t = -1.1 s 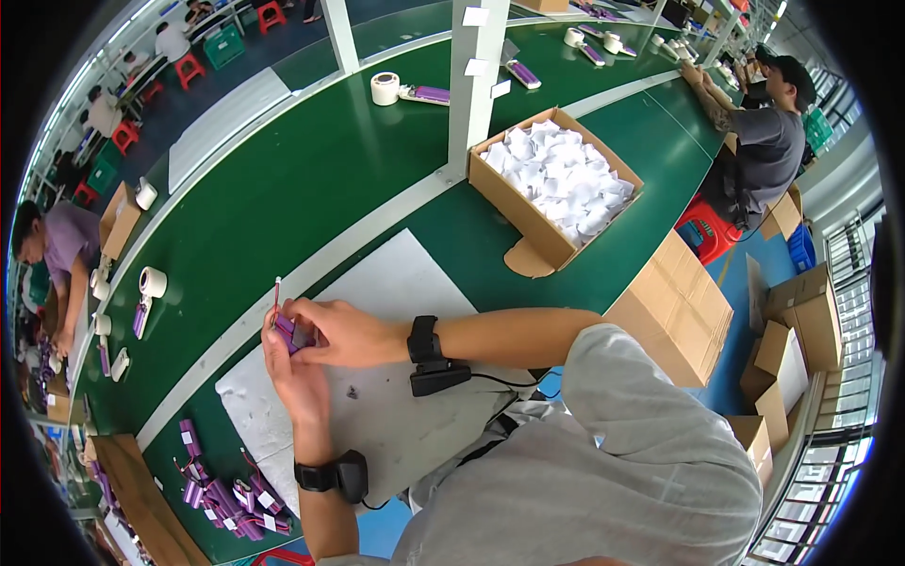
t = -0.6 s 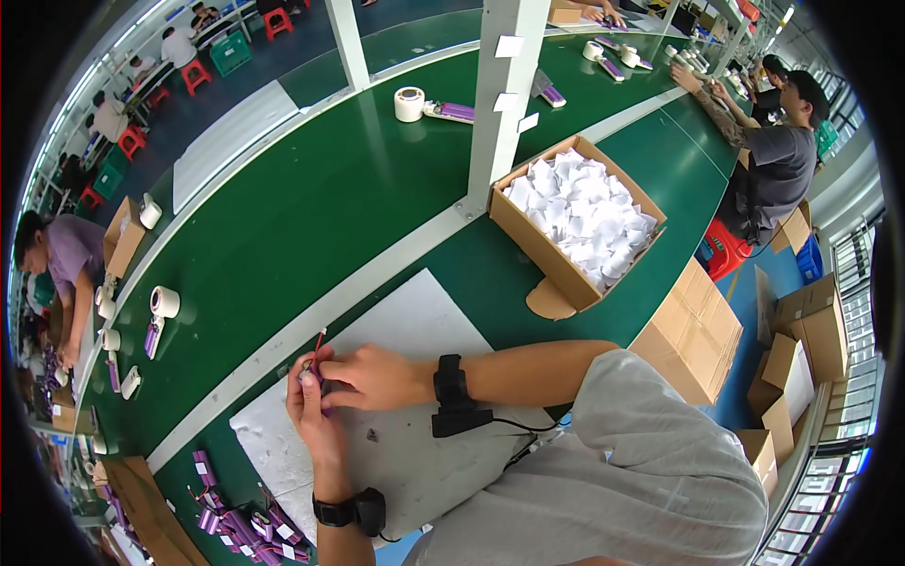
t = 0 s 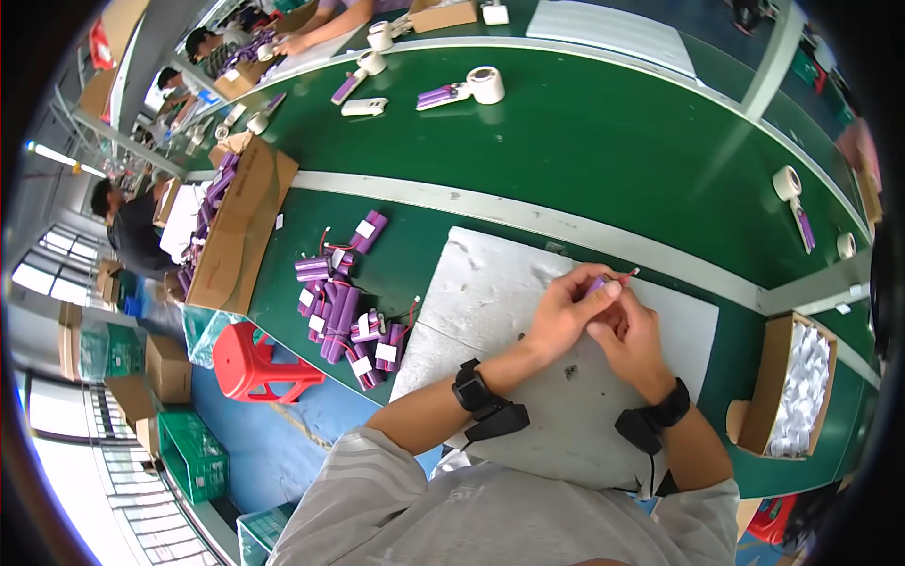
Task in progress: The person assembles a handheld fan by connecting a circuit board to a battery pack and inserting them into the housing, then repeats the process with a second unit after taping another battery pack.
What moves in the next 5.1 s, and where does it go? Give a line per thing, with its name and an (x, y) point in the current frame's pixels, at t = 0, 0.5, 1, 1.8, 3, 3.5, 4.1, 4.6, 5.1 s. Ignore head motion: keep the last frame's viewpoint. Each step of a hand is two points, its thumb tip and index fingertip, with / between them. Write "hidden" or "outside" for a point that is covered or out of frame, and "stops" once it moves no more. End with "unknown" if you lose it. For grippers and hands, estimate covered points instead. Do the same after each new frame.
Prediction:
left hand: (613, 286)/(619, 278) (636, 307)/(630, 298) (630, 306)/(626, 298) (621, 300)/(628, 275) (634, 306)/(621, 293) (633, 300)/(622, 292) (629, 296)/(625, 284) (627, 294)/(623, 279) (625, 289)/(624, 274)
right hand: (591, 326)/(600, 299) (587, 332)/(598, 317) (600, 323)/(600, 321) (597, 319)/(605, 303) (600, 321)/(603, 321) (599, 320)/(601, 324) (600, 320)/(605, 319) (603, 315)/(605, 310) (603, 311)/(606, 300)

